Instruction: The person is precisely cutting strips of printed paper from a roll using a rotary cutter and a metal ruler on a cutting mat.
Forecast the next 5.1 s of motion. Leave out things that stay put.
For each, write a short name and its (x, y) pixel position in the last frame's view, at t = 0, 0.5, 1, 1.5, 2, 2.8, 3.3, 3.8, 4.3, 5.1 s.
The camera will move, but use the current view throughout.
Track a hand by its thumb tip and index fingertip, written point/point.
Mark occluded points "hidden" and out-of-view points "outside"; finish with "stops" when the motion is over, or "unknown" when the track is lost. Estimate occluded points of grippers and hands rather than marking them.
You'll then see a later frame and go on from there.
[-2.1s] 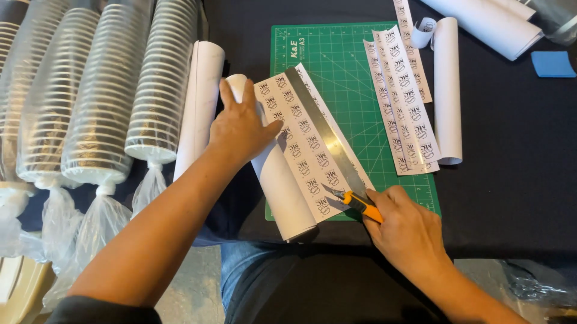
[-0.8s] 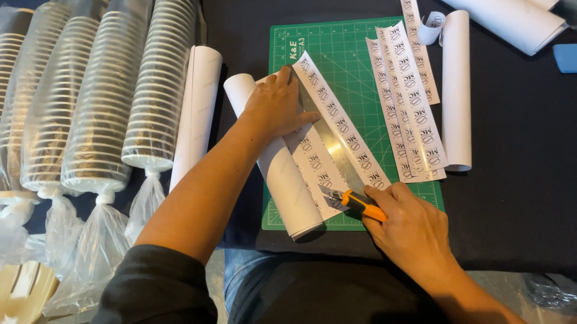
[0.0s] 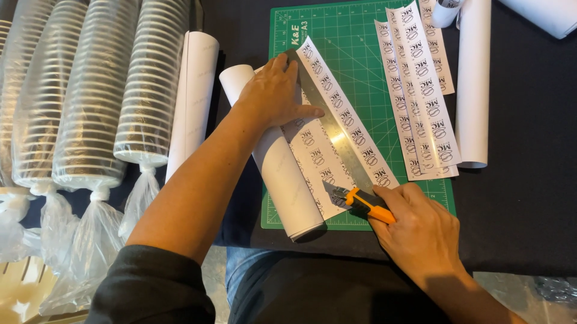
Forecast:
right hand: (371, 211)/(376, 187) (371, 211)/(375, 187) (383, 217)/(381, 199) (382, 214)/(382, 202) (379, 212)/(382, 204) (371, 213)/(383, 205) (375, 212)/(380, 203) (372, 214)/(381, 203) (375, 213)/(381, 202) (377, 212)/(382, 203)

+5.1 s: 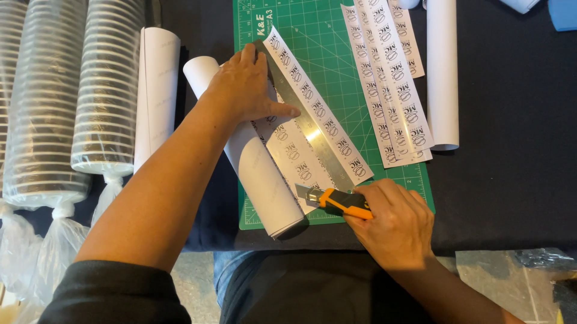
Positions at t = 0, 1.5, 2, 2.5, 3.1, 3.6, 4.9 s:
orange and black utility knife: (342, 202) (269, 55) (265, 54) (280, 77) (310, 118) (343, 163) (366, 149)
roll of printed paper: (249, 155) (262, 148) (264, 147) (267, 143) (266, 140) (265, 138) (261, 146)
left hand: (298, 115)/(264, 57) (305, 124)/(265, 48) (304, 124)/(268, 51) (298, 120)/(273, 64) (309, 124)/(272, 87) (309, 126)/(273, 71) (309, 125)/(259, 68)
right hand: (355, 202)/(358, 193) (290, 72)/(270, 49) (288, 72)/(271, 59) (299, 95)/(286, 77) (334, 146)/(313, 108) (362, 201)/(345, 156) (362, 170)/(377, 150)

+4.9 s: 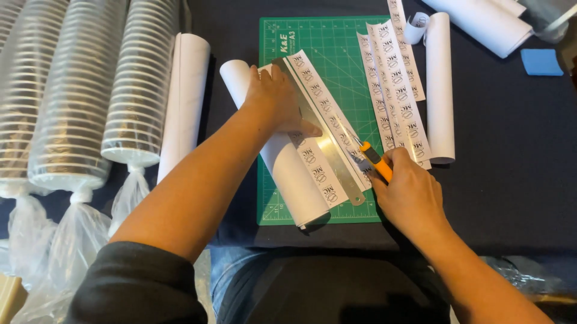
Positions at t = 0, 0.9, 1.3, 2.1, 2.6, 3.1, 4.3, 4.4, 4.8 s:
orange and black utility knife: (376, 160) (345, 189) (354, 172) (343, 193) (343, 190) (350, 199) (349, 205) stops
metal ruler: (322, 135) (314, 128) (325, 117) (313, 134) (316, 133) (317, 134) (321, 138) stops
roll of printed paper: (279, 151) (267, 154) (279, 149) (274, 155) (272, 154) (271, 155) stops
printed paper strip: (332, 115) (405, 92) stops
left hand: (326, 135)/(284, 82) (264, 114)/(248, 79) (279, 104)/(268, 89) (306, 115)/(279, 86) (304, 112)/(278, 71) (304, 113)/(276, 70) (308, 121)/(278, 75) stops
right hand: (372, 179)/(385, 162) (353, 198)/(352, 185) (361, 185)/(363, 168) (345, 203)/(347, 176) (350, 198)/(350, 175) (353, 203)/(360, 187) (359, 205)/(366, 198) stops

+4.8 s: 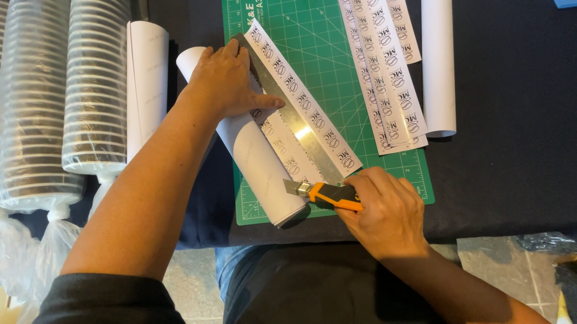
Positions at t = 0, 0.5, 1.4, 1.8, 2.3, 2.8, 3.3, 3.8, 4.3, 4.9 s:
orange and black utility knife: (332, 195) (331, 197) (331, 197) (331, 197) (330, 197) (378, 88) (257, 50) (252, 50) (248, 49) (261, 69)
roll of printed paper: (245, 144) (248, 145) (250, 146) (251, 145) (249, 144) (252, 136) (257, 140) stops
left hand: (285, 105)/(246, 56) (285, 106)/(244, 50) (284, 107)/(243, 52) (284, 105)/(244, 52) (287, 118)/(244, 51) (293, 118)/(259, 69) (272, 101)/(244, 61) (259, 103)/(244, 60) (289, 118)/(260, 54) (290, 117)/(259, 51)
right hand: (344, 194)/(350, 186) (344, 197)/(350, 186) (340, 199)/(348, 186) (339, 198)/(347, 186) (338, 200)/(347, 187) (371, 119)/(377, 92) (274, 70)/(256, 41) (266, 68)/(251, 43) (265, 64)/(257, 58) (281, 85)/(270, 75)

